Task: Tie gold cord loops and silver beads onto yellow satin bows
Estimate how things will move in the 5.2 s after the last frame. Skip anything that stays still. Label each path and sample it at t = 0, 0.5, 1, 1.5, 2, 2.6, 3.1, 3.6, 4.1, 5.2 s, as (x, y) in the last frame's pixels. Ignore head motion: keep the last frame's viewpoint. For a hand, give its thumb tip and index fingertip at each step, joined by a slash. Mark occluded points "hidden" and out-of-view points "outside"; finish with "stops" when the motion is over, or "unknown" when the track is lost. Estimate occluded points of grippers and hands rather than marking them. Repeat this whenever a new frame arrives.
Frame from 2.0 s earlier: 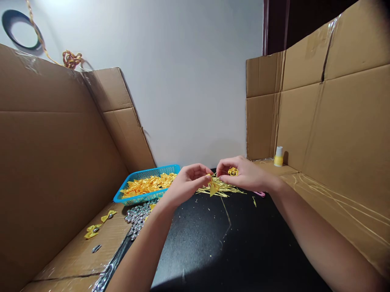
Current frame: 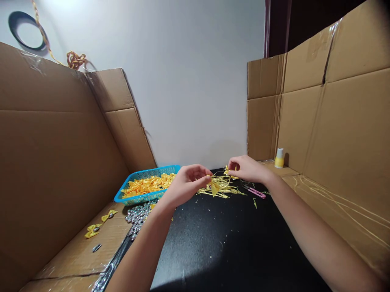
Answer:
yellow satin bow with silver bead: (213, 184) (214, 184) (213, 180) (213, 179) (213, 187) (213, 190) (211, 192) (211, 185) stops
gold cord: (219, 174) (208, 204) (212, 171) (213, 164) (207, 207) (213, 210) (221, 207) (211, 204) (206, 205) (216, 204)
left hand: (213, 177)/(213, 178) (213, 176)/(212, 177) (212, 174)/(208, 177) (213, 175)/(209, 173) (214, 181)/(212, 187) (213, 185)/(210, 195) (214, 184)/(209, 194) (210, 177)/(206, 188) stops
right hand: (229, 173)/(229, 172) (227, 172)/(230, 174) (217, 179)/(222, 180) (217, 176)/(217, 180) (215, 182)/(219, 188) (216, 184)/(220, 191) (217, 184)/(217, 191) (215, 180)/(214, 183) stops

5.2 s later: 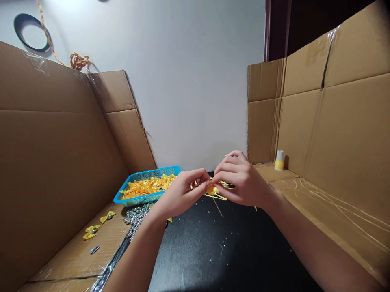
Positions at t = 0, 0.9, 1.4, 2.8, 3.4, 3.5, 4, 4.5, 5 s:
gold cord: (217, 206) (210, 207) (216, 205) (212, 205) (218, 207) (214, 206) (214, 205) (209, 208) (210, 206)

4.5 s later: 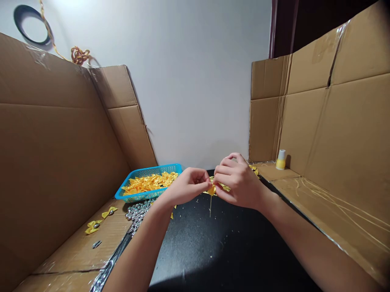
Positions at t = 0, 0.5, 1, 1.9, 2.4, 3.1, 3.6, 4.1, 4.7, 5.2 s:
yellow satin bow with silver bead: (211, 189) (213, 187) (215, 187) (213, 183) (214, 186) (212, 187) (212, 177) (215, 176) (217, 177) (221, 176)
gold cord: (211, 205) (213, 204) (220, 204) (211, 200) (216, 203) (215, 204) (217, 200) (215, 205) (206, 206) (206, 208)
left hand: (213, 184)/(205, 191) (212, 182)/(208, 188) (215, 183)/(209, 189) (211, 179)/(208, 185) (213, 181)/(211, 187) (212, 184)/(208, 191) (207, 175)/(206, 181) (211, 173)/(208, 181) (213, 181)/(205, 175) (215, 180)/(212, 180)
right hand: (215, 182)/(218, 185) (218, 180)/(219, 184) (219, 181)/(214, 183) (221, 175)/(218, 177) (220, 177)/(214, 181) (218, 180)/(215, 187) (224, 174)/(222, 174) (213, 180)/(214, 176) (218, 182)/(220, 175) (219, 186)/(224, 179)

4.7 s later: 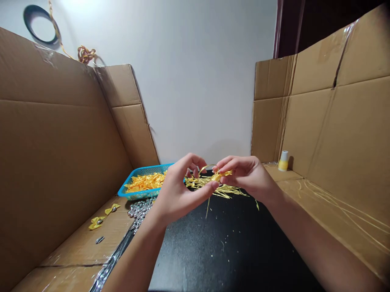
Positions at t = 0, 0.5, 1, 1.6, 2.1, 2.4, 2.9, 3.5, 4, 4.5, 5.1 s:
yellow satin bow with silver bead: (219, 176) (223, 176) (221, 179) (216, 168) (215, 167) (214, 166) (215, 166) (212, 170) (217, 177) (222, 187) (231, 222)
gold cord: (208, 205) (208, 206) (216, 197) (219, 195) (215, 192) (217, 185) (219, 185) (219, 183) (223, 183) (225, 184) (236, 211)
left hand: (215, 180)/(208, 174) (217, 179)/(215, 180) (204, 178)/(218, 176) (212, 174)/(212, 172) (212, 173)/(210, 174) (210, 173)/(209, 176) (211, 174)/(210, 175) (208, 175)/(209, 179) (213, 178)/(221, 175) (223, 186)/(227, 187) (234, 213)/(230, 219)
right hand: (220, 182)/(222, 174) (221, 186)/(226, 178) (221, 189)/(227, 187) (216, 187)/(214, 173) (215, 178)/(225, 192) (215, 183)/(234, 197) (214, 183)/(232, 194) (222, 180)/(233, 192) (228, 186)/(233, 197) (233, 182)/(229, 190) (231, 199)/(238, 204)

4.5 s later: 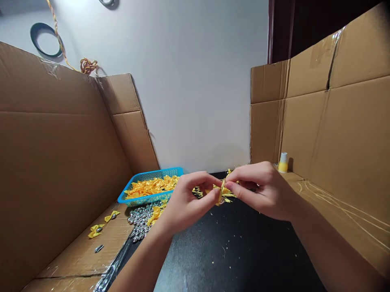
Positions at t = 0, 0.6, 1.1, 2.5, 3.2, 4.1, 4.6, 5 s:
yellow satin bow with silver bead: (220, 191) (231, 226) (227, 236) hidden (228, 227) (221, 227) (224, 226) (226, 231)
gold cord: (222, 188) (236, 215) (234, 241) (218, 253) (227, 238) (230, 223) (225, 240) (224, 240)
pink thread snips: hidden hidden (258, 190) (234, 238) (240, 222) (240, 230) (241, 216) (239, 220)
left hand: (220, 190)/(225, 191) (234, 217)/(230, 224) (233, 227)/(230, 230) (230, 232)/(228, 236) (229, 220)/(225, 226) (224, 216)/(221, 221) (227, 220)/(225, 224) (227, 219)/(225, 222)
right hand: (230, 186)/(227, 193) (231, 203)/(238, 208) (254, 193)/(260, 194) (232, 245)/(236, 243) (237, 222)/(244, 227) (239, 231)/(233, 214) (240, 216)/(243, 219) (236, 220)/(240, 223)

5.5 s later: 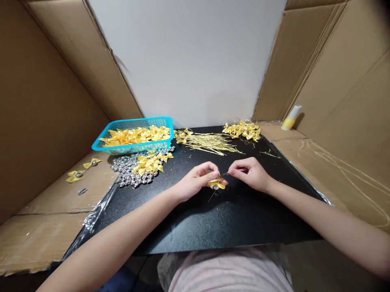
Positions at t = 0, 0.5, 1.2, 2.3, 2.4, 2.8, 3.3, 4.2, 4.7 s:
yellow satin bow with silver bead: (216, 184) (216, 183) (216, 184) (215, 184) (214, 186) (208, 178) (214, 183) (185, 161) (194, 168)
pink thread snips: (229, 173) (227, 175) (227, 175) (226, 175) (227, 173) (235, 162) (239, 161) (259, 149) (236, 160)
left hand: (221, 172)/(217, 175) (221, 172)/(215, 175) (221, 173)/(216, 175) (221, 172)/(215, 175) (221, 172)/(216, 175) (215, 164)/(210, 168) (219, 172)/(217, 174) (187, 146)/(184, 152) (197, 152)/(195, 158)
right hand: (227, 171)/(229, 177) (225, 171)/(227, 179) (224, 173)/(227, 178) (223, 174)/(227, 179) (223, 173)/(227, 178) (226, 165)/(237, 167) (215, 177)/(233, 171) (258, 172)/(263, 156) (240, 162)/(240, 158)

